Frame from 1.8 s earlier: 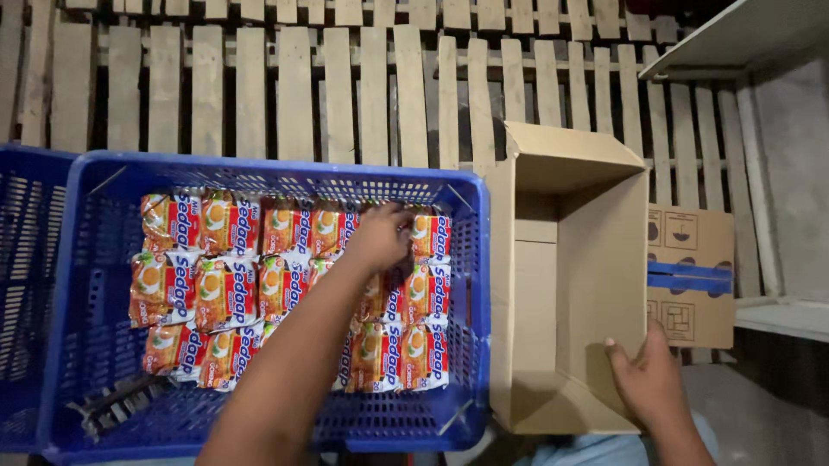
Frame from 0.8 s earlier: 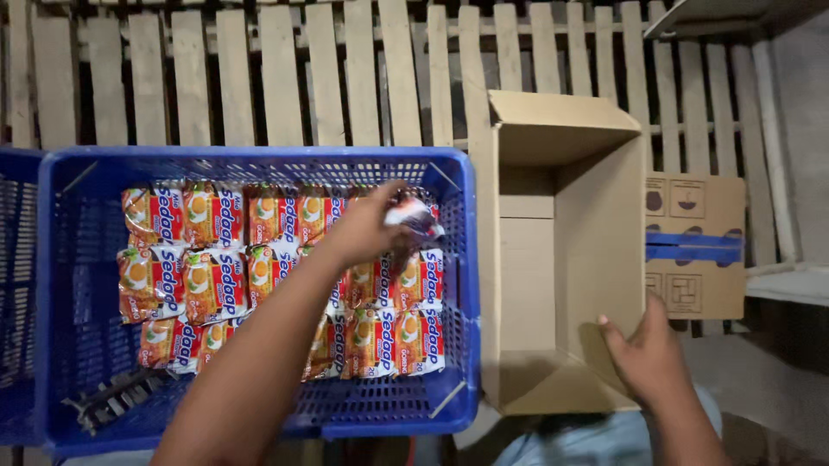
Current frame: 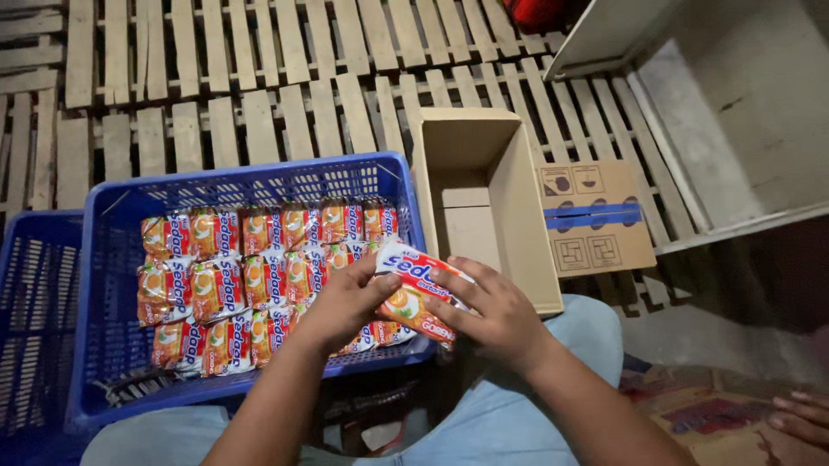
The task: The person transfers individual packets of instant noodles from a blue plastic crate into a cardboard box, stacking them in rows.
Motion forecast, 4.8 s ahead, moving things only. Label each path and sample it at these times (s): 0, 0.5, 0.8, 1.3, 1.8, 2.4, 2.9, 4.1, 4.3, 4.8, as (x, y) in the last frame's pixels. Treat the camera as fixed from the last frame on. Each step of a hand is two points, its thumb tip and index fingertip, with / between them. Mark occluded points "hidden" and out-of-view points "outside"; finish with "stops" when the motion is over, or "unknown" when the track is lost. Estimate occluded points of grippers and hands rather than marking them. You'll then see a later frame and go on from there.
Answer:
Sedaap instant noodle packet: (417, 291) (528, 254) (515, 266) (495, 305) (482, 310) (488, 302) (507, 294) stops
Sedaap instant noodle packet: (385, 260) (385, 260) (385, 260) (385, 260) (385, 260) (385, 260) (385, 260) (392, 259) (388, 261) (373, 243)
left hand: (405, 284)/(411, 269) (350, 347)/(338, 358) (335, 352)/(332, 344) (330, 364)/(329, 358) (340, 358)/(342, 349) (335, 356)/(338, 346) (339, 352)/(340, 343) (391, 255)/(383, 253) (392, 260)/(384, 250) (342, 228)/(346, 220)
right hand: (440, 328)/(425, 312) (568, 282)/(541, 242) (547, 281)/(513, 260) (525, 329)/(505, 329) (486, 320)/(476, 318) (502, 313)/(499, 327) (517, 284)/(516, 287) (553, 268)/(561, 246) (553, 270)/(564, 244) (544, 263)/(574, 231)

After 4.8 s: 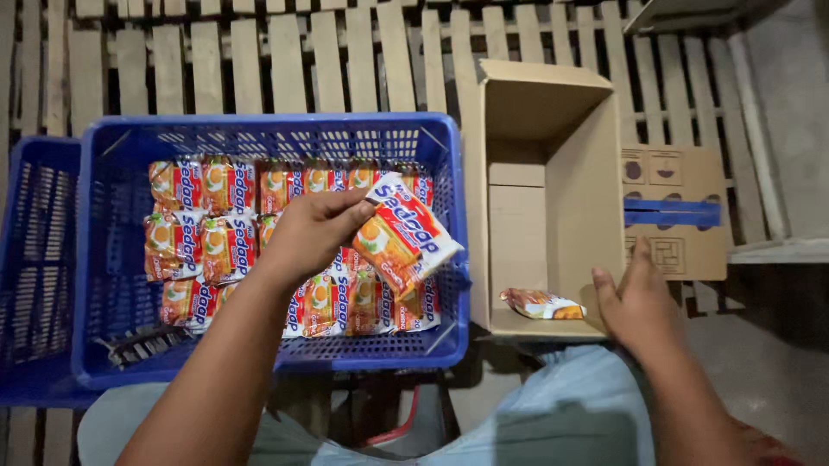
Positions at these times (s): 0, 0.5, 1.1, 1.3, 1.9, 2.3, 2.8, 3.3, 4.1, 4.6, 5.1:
Sedaap instant noodle packet: (404, 236) (480, 315) (556, 274) (539, 280) (533, 281) (548, 285) stops
Sedaap instant noodle packet: (416, 306) (416, 306) (416, 306) (416, 306) (416, 306) (416, 306) (416, 306) (420, 300) (405, 283) (442, 338) (639, 266)
left hand: (371, 216)/(375, 204) (436, 273)/(448, 262) (346, 337)/(341, 322) (342, 338)/(334, 329) (347, 335)/(342, 328) (354, 332)/(346, 327) (355, 336)/(351, 326) (409, 286)/(414, 270) (380, 269)/(382, 254) (419, 304)/(414, 339) (344, 324)/(338, 314)
right hand: (601, 279)/(644, 245) (517, 370)/(487, 346) (573, 301)/(561, 278) (562, 306)/(526, 288) (571, 300)/(549, 285) (615, 265)/(623, 230) (606, 274)/(634, 250) (608, 280)/(644, 253) (601, 286)/(642, 248) (460, 390)/(448, 378) (707, 302)/(649, 249)

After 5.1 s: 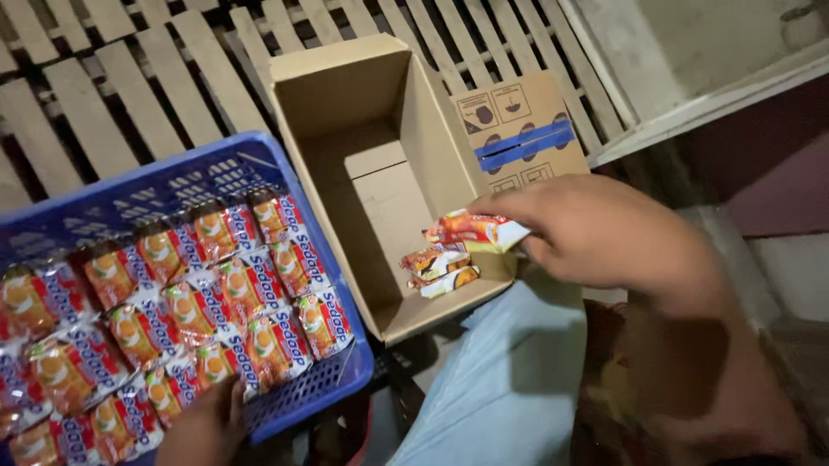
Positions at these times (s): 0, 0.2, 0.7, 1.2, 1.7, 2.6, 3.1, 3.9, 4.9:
Sedaap instant noodle packet: (477, 232) (440, 233) (420, 242) (414, 240) (416, 239) (424, 244) stops
Sedaap instant noodle packet: (225, 230) (225, 230) (225, 230) (225, 230) (225, 230) (225, 230) (237, 229) (224, 233) (396, 316)
left hand: (244, 393)/(239, 381) (241, 397)/(236, 389) (237, 410)/(237, 400) (240, 402)/(238, 390) (242, 397)/(244, 391) (226, 352)/(228, 338) (228, 264)/(225, 232) (217, 255)/(206, 236) (265, 352)/(284, 329)
right hand: (534, 250)/(476, 215) (483, 248)/(436, 220) (449, 267)/(425, 257) (461, 277)/(426, 247) (450, 266)/(439, 262) (483, 216)/(486, 182) (489, 218)/(502, 196) (473, 218)/(483, 184) (439, 326)/(386, 314)

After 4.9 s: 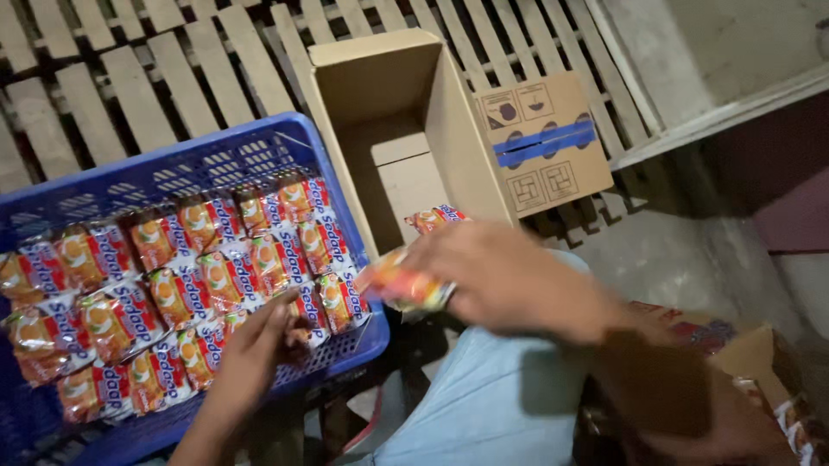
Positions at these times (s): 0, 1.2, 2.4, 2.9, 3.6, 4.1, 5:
Sedaap instant noodle packet: (404, 283) (420, 220) (431, 210) stops
Sedaap instant noodle packet: (278, 259) (278, 259) (278, 259) (275, 261) (243, 234) (325, 242) (416, 201)
left hand: (283, 313)/(300, 296) (261, 379)/(262, 364) (268, 354)/(276, 354) (254, 255)/(257, 232) (231, 246)/(223, 237) (282, 247)/(299, 239) (282, 362)/(274, 354)
right hand: (443, 294)/(395, 281) (418, 238)/(419, 222) (491, 213)/(504, 169) (488, 210)/(498, 166) (481, 217)/(511, 169) (380, 301)/(377, 274) (452, 223)/(423, 203)

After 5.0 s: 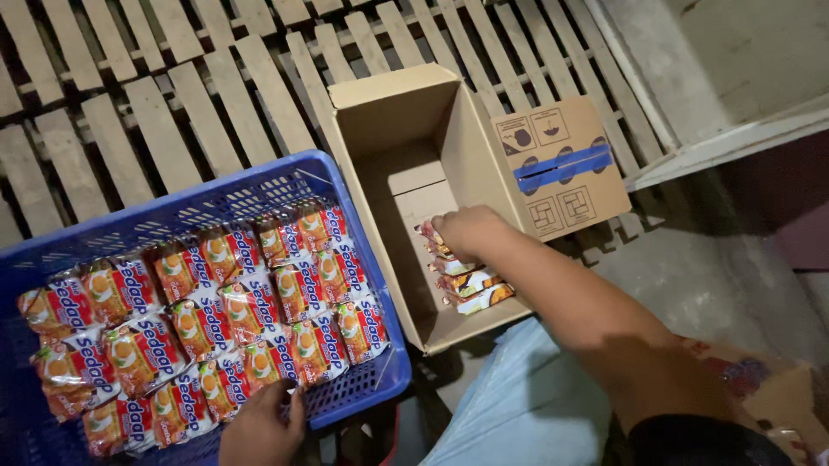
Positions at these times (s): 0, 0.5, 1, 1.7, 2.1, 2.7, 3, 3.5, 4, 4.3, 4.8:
Sedaap instant noodle packet: (317, 347) (317, 347) (317, 347) (320, 353) (302, 353) (276, 277) (336, 333) (459, 199) (430, 215) (429, 216) (443, 212)
left hand: (302, 399)/(294, 389) (300, 400)/(293, 395) (303, 401)/(298, 402) (311, 343)/(312, 314) (308, 327)/(293, 342) (221, 269)/(228, 246) (291, 314)/(300, 296) (304, 398)/(290, 385) (291, 399)/(288, 393) stops
right hand: (471, 255)/(441, 234) (468, 267)/(454, 243) (504, 205)/(524, 165) (519, 209)/(532, 182) (512, 214)/(520, 184) (434, 278)/(447, 230) (351, 382)/(331, 369) (505, 236)/(477, 201) (465, 218)/(437, 212) (478, 240)/(428, 216) (464, 240)/(438, 195)

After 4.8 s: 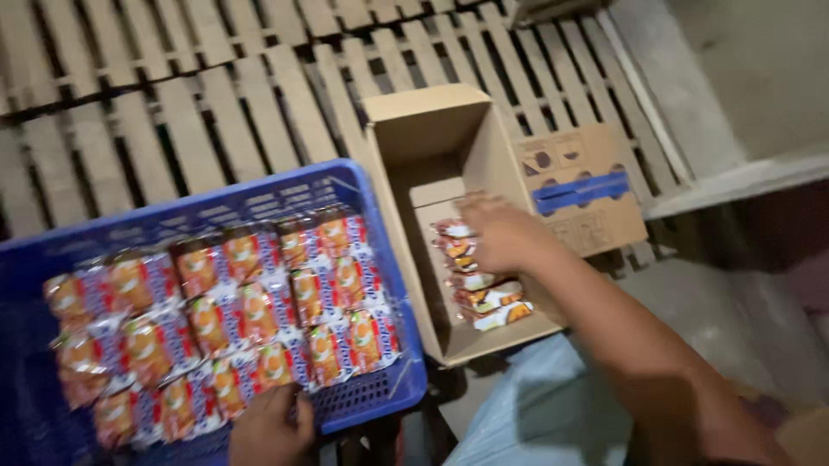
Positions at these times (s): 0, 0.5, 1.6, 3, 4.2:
Sedaap instant noodle packet: (251, 255) (251, 255) (228, 260) (419, 345) (447, 210)
left hand: (303, 404)/(299, 394) (318, 398)/(319, 394) (238, 253)/(233, 246) (330, 364)/(347, 334) (294, 395)/(290, 404)
right hand: (482, 257)/(460, 212) (525, 250)/(538, 209) (527, 263)/(542, 211) (487, 360)/(438, 341) (504, 242)/(443, 192)

